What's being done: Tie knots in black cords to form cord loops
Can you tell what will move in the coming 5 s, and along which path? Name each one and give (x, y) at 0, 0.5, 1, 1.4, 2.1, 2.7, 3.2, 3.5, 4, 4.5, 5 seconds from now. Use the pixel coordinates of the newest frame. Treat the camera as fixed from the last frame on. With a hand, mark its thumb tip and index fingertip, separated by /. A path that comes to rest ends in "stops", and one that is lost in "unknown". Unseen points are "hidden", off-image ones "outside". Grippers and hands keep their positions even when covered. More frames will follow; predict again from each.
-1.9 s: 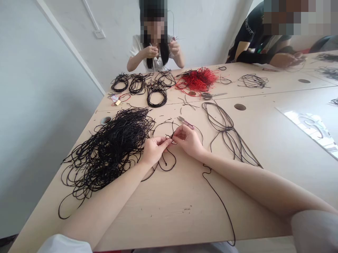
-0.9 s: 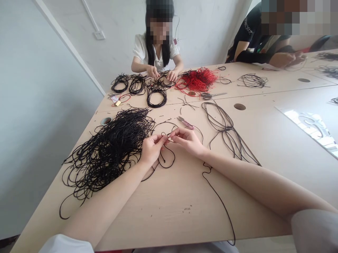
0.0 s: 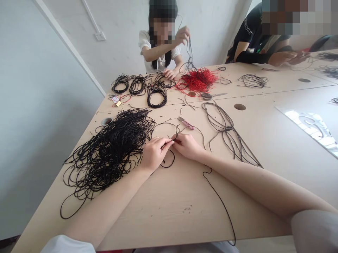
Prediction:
black cord with knotted loop: (172, 143) (171, 141) (169, 142) (168, 143) (167, 150) (165, 141) (163, 139) (167, 139) (169, 138) stops
left hand: (173, 143)/(172, 144) (172, 140)/(172, 143) (172, 140)/(172, 144) (173, 141)/(172, 145) (175, 149)/(174, 153) (166, 134)/(167, 136) (161, 132)/(163, 133) (167, 135)/(169, 135) stops
right hand: (175, 142)/(174, 146) (175, 139)/(173, 142) (173, 140)/(173, 134) (173, 140)/(171, 140) (170, 145)/(168, 146) (174, 138)/(169, 139) (182, 135)/(180, 137) (172, 136)/(170, 135) (173, 136)/(170, 137) (174, 137)/(171, 137) (175, 138)/(174, 140)

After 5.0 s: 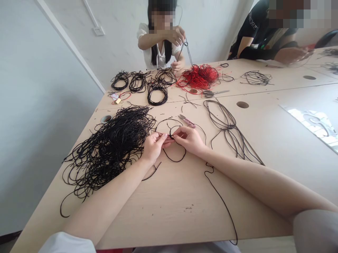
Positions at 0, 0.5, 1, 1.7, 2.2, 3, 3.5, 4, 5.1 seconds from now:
black cord with knotted loop: (171, 137) (172, 136) (170, 138) (171, 136) (171, 136) (170, 137) (171, 138) (170, 139) (165, 140)

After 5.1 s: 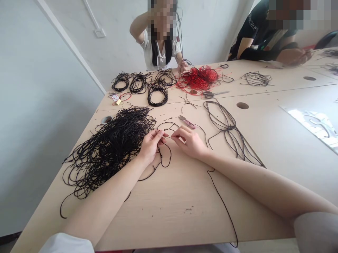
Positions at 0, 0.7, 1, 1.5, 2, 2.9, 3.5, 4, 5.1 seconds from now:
black cord with knotted loop: (165, 141) (167, 142) (168, 143) (168, 139) (169, 139) (170, 139) stops
left hand: (164, 131)/(166, 135) (169, 137)/(172, 140) (172, 139)/(172, 143) (169, 136)/(171, 136) (170, 137)/(167, 137) (171, 139)/(172, 136) (170, 136)/(169, 137) (170, 137)/(171, 139) (172, 138)/(173, 141)

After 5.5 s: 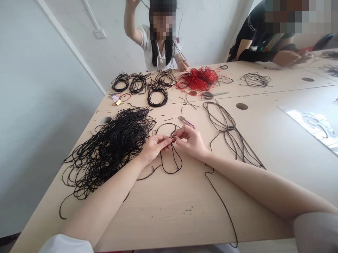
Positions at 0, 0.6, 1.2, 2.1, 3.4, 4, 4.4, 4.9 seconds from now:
left hand: (172, 139)/(173, 143) (174, 141)/(174, 145) (170, 137)/(172, 142) (169, 136)/(170, 140) (170, 136)/(170, 137) (170, 138)/(171, 137) (167, 135)/(167, 135) (165, 135)/(165, 132)
right hand: (175, 138)/(179, 138) (176, 137)/(181, 138) (175, 137)/(178, 137) (174, 137)/(170, 134) (173, 136)/(174, 134) (172, 137)/(172, 132) (176, 133)/(178, 135) (177, 133)/(181, 135)

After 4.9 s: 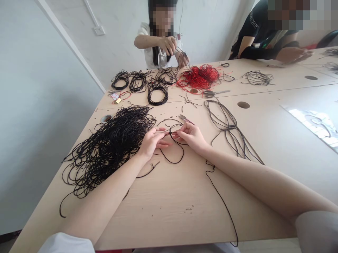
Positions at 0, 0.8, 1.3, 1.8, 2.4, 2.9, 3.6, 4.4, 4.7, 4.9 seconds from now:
left hand: (165, 134)/(165, 130) (171, 136)/(170, 135) (170, 136)/(170, 135) (170, 137)/(169, 137) (169, 137)/(171, 135) (171, 137)/(172, 139) (171, 137)/(173, 139) (167, 136)/(168, 135) stops
right hand: (177, 131)/(181, 133) (174, 135)/(171, 138) (176, 136)/(174, 138) (178, 137)/(176, 137) (176, 134)/(174, 135) (174, 137)/(172, 136) (176, 137)/(172, 138) (177, 137)/(175, 138) (175, 135)/(172, 135) (175, 136)/(171, 137)

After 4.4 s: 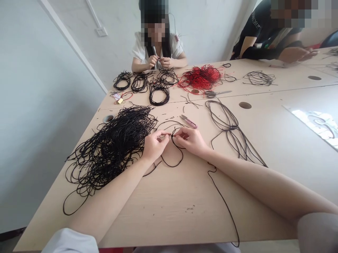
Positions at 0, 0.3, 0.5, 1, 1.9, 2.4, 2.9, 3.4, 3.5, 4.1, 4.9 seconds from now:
left hand: (169, 136)/(170, 135) (172, 136)/(171, 138) (171, 136)/(172, 136) (168, 136)/(168, 141) (175, 141)/(174, 144) (171, 136)/(174, 136) (171, 136)/(172, 137) (173, 137)/(173, 139) (174, 137)/(175, 140) (173, 136)/(173, 137) (174, 138)/(175, 140)
right hand: (179, 137)/(176, 138) (177, 135)/(174, 135) (176, 136)/(173, 137) (178, 132)/(176, 134) (182, 129)/(179, 130) (177, 137)/(175, 137) (176, 138)/(175, 138) (176, 137)/(176, 140) (177, 136)/(178, 140) (177, 137)/(177, 138) (175, 136)/(175, 136)

